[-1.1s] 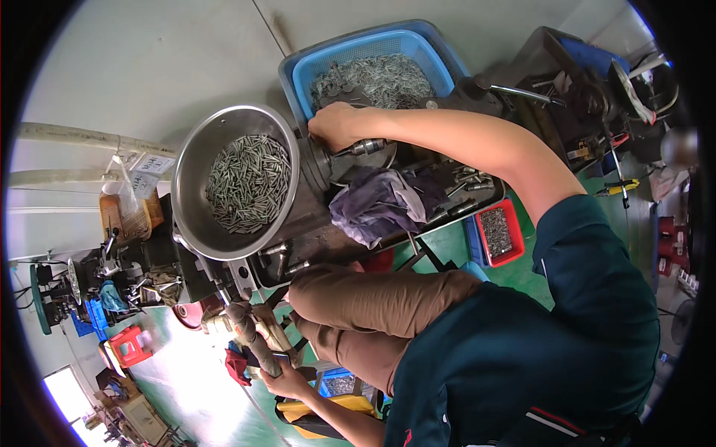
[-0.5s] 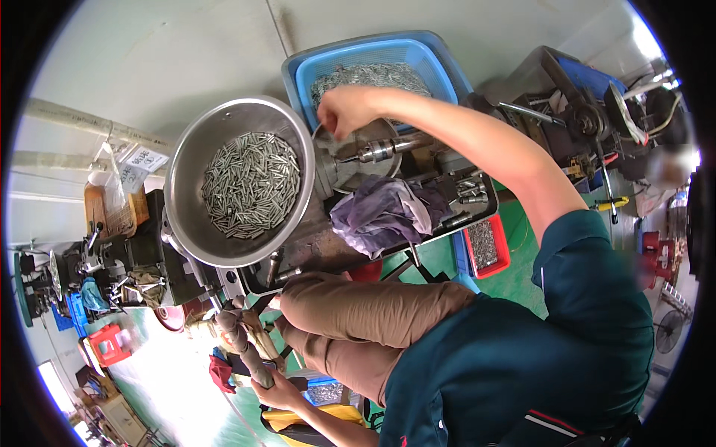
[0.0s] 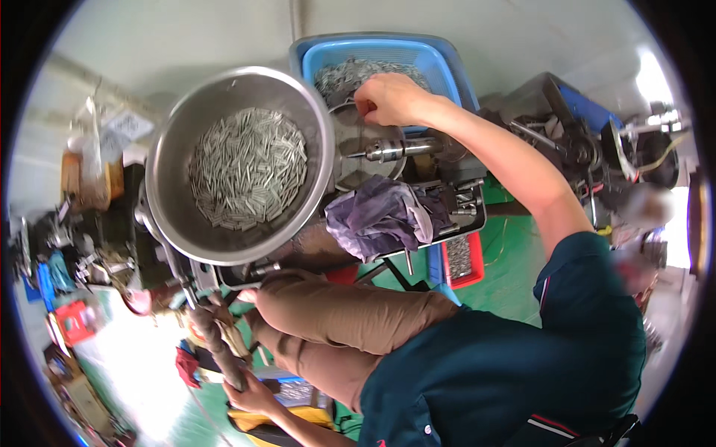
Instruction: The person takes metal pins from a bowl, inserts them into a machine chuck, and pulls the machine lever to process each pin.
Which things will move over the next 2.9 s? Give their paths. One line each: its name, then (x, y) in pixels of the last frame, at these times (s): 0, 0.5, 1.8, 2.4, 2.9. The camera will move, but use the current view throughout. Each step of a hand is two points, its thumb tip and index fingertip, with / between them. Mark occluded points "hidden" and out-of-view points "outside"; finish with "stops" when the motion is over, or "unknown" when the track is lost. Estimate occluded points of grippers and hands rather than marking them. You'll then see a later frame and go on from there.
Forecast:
machine lever with wrapped handle: (209, 331) (213, 326) (223, 319) (220, 324) (205, 315)
small metal pin: (348, 103) hidden (248, 142) (229, 187) (216, 161)
right hand: (375, 115)/(373, 110) (369, 130)/(373, 118) (257, 140)/(266, 139) (241, 189)/(255, 180) (229, 166)/(245, 161)

